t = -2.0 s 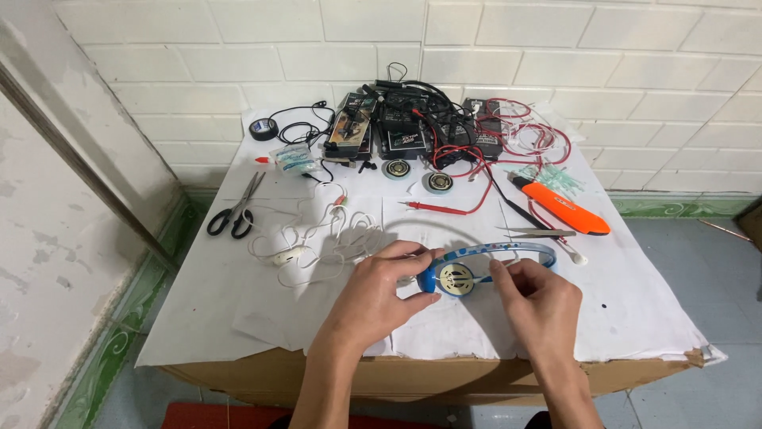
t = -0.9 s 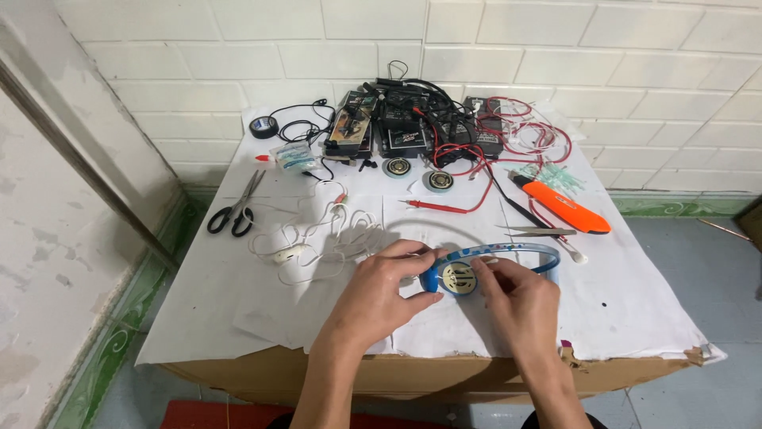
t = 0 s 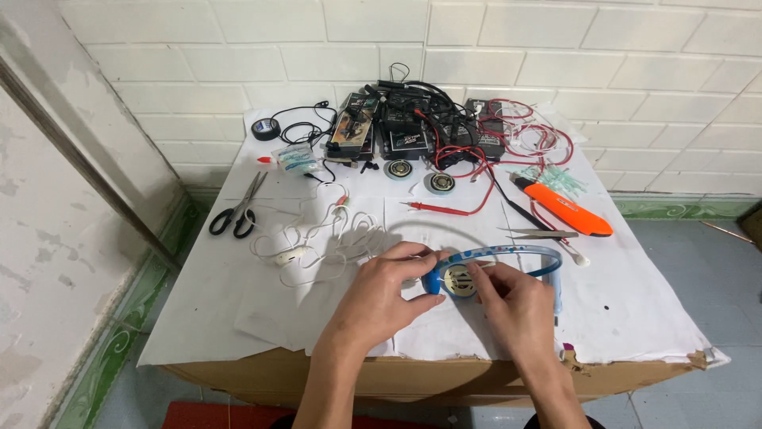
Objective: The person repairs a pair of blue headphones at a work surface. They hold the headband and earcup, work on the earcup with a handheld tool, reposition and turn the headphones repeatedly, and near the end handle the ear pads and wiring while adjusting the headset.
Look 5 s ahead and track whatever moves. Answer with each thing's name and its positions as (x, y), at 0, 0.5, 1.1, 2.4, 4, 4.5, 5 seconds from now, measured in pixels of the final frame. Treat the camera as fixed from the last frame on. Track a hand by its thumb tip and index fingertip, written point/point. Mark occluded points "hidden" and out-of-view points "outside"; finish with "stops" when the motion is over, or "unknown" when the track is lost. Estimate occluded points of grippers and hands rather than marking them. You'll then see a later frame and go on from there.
blue headphones: (480, 257) (480, 257) (482, 255) (442, 223) (450, 275) (422, 275) (395, 256)
light blue utility knife: (557, 292) (557, 292) (557, 292) (557, 292) (557, 292) (557, 292) (549, 311)
left hand: (436, 303)/(444, 264) (436, 303)/(447, 260) (437, 302)/(443, 262) (416, 275)/(397, 247) unknown
right hand: (472, 272)/(474, 281) (471, 274)/(474, 277) (485, 270)/(487, 272) (568, 284)/(599, 248) (498, 303)/(507, 286) (457, 349)/(456, 324) (558, 313)/(547, 294)

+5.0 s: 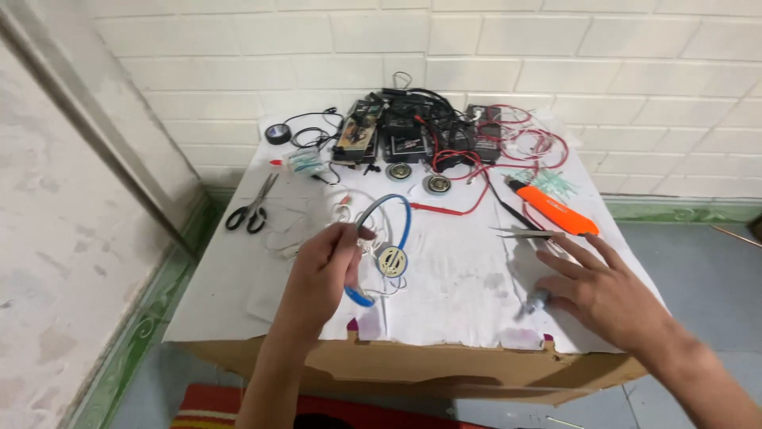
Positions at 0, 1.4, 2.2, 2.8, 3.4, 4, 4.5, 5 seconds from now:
blue headphones: (383, 244) (448, 243) (441, 272) (456, 276) (447, 252) (448, 252) (445, 249) (452, 250)
light blue utility knife: (535, 302) (544, 244) (563, 253) (557, 296) (533, 281) (534, 250) stops
left hand: (354, 234)/(378, 241) (417, 275)/(399, 251) (420, 252)/(438, 252) (454, 270)/(472, 243) (454, 218)/(453, 214) (433, 235)/(443, 218) (438, 220)/(448, 207) (460, 209)/(485, 205)
right hand: (547, 305)/(537, 287) (496, 270)/(530, 275) (554, 265)/(562, 269) (515, 319)/(530, 326) (524, 294)/(531, 264) (584, 286)/(609, 302) (607, 286)/(609, 290) (554, 272)/(565, 257)

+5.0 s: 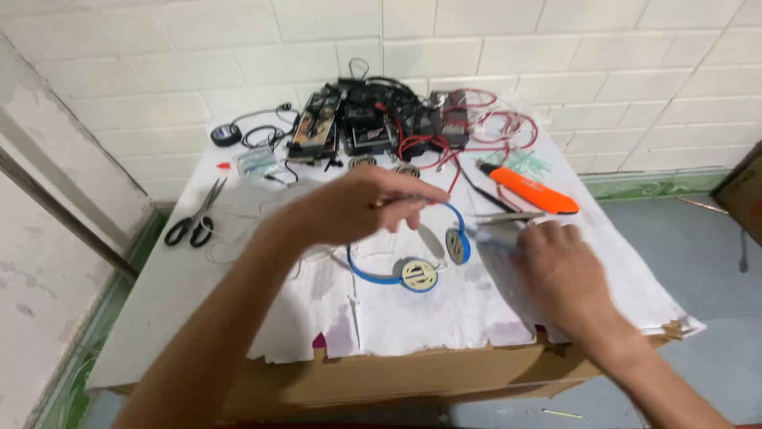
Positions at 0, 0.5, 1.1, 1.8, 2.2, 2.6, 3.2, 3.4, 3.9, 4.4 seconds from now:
blue headphones: (411, 244) (411, 240) (413, 232) (423, 289) (419, 262) (409, 256) (425, 263) (426, 266) (439, 239) (432, 232)
light blue utility knife: (498, 236) (524, 244) (425, 265) (458, 317) (468, 299) (452, 287) (448, 273) (448, 279) (462, 281) (457, 285)
left hand: (416, 199)/(443, 194) (411, 186)/(421, 172) (429, 179)/(448, 172) (417, 243)/(445, 225) (400, 218)/(414, 203) (393, 218)/(408, 200) (406, 240)/(433, 216) (408, 237)/(436, 212) (426, 316)/(411, 243) (442, 292)/(418, 273)
right hand: (519, 259)/(529, 243) (541, 219)/(545, 204) (418, 246)/(429, 234) (453, 291)/(449, 272) (473, 264)/(465, 255) (455, 250)/(457, 242) (447, 245)/(465, 253) (442, 250)/(460, 263) (459, 245)/(466, 260) (458, 254)/(452, 251)

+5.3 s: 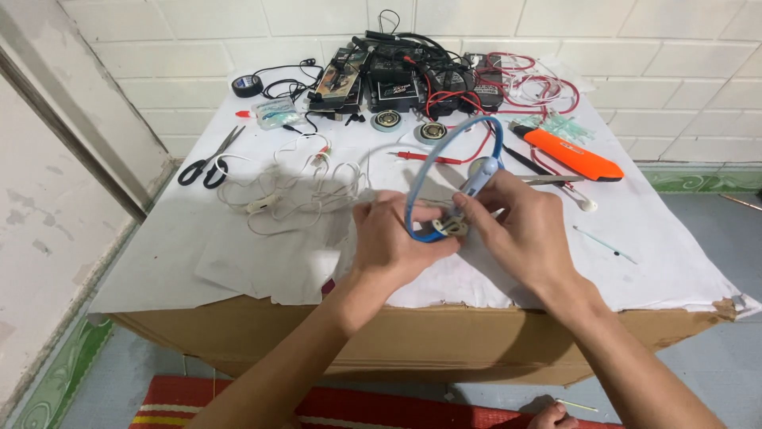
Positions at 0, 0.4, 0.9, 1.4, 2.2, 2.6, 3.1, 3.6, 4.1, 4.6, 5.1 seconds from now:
light blue utility knife: (474, 187) (468, 186) (471, 186) (476, 186) (472, 179) (464, 177) (491, 185) (474, 190) (484, 191) (474, 186) (464, 184)
right hand: (462, 199)/(476, 203) (452, 199)/(469, 199) (459, 200)/(470, 198) (473, 195)/(465, 195) (452, 207)/(462, 191) (448, 200)/(455, 189) (467, 209)/(474, 190) (452, 213)/(458, 202) (460, 209)/(469, 197) (449, 204)/(454, 192) (441, 207)/(450, 196)

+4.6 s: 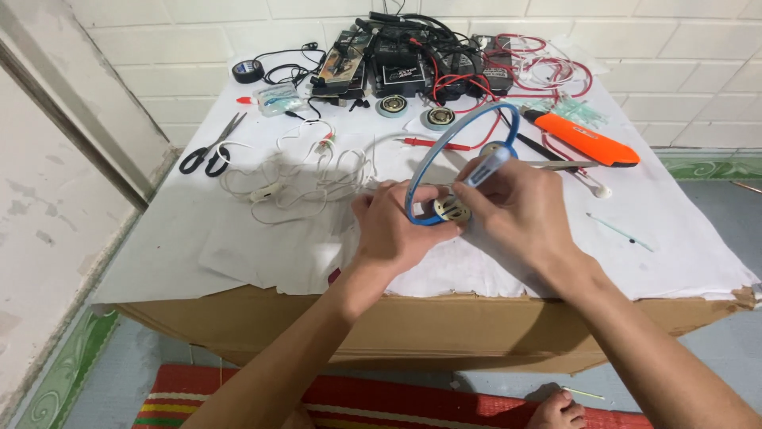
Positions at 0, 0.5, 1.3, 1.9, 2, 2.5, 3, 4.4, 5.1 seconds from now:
light blue utility knife: (483, 173) (473, 171) (478, 167) (494, 156) (492, 157) (490, 159) (499, 160) (512, 195) (515, 201)
left hand: (462, 228)/(448, 201) (464, 227)/(452, 202) (464, 229)/(450, 205) (460, 232)/(448, 197) (461, 232)/(447, 197) (460, 231)/(447, 198) (459, 231)/(446, 195) (481, 223)/(445, 179) (401, 196)/(393, 168)
right hand: (457, 193)/(462, 179) (449, 196)/(458, 184) (455, 191)/(460, 168) (466, 172)/(488, 172) (462, 175)/(485, 174) (464, 177)/(480, 178) (477, 183)/(487, 176) (471, 205)/(487, 191) (494, 206)/(489, 194)

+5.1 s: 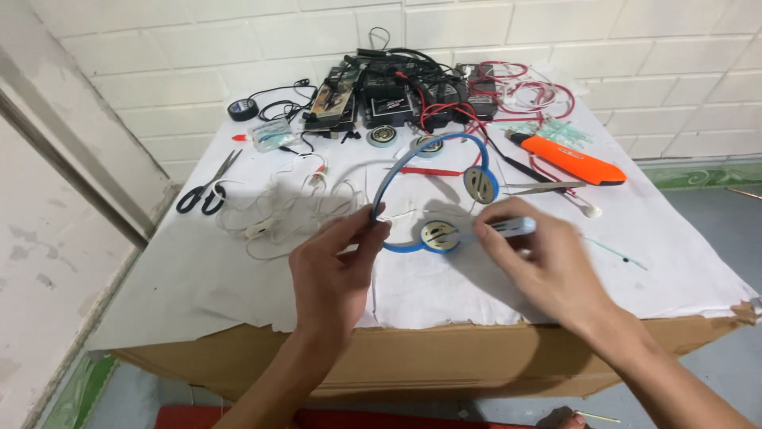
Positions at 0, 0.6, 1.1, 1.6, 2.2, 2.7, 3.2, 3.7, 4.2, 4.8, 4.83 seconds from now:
light blue utility knife: (500, 228) (477, 252) (503, 244) (493, 240) (517, 253) (513, 245) (489, 245) (504, 242) (494, 239) (484, 242) (486, 242)
left hand: (389, 229)/(380, 202) (390, 236)/(385, 217) (411, 255)/(410, 242) (410, 249)/(409, 248) (414, 259)/(413, 254) (411, 262)/(412, 250) (408, 255)/(408, 251) stops
right hand: (480, 234)/(475, 222) (474, 258)/(471, 249) (489, 247)/(485, 228) (485, 243)/(483, 234) (498, 252)/(493, 234) (496, 253)/(488, 234) (485, 250)/(479, 238) (493, 248)/(486, 230) stops

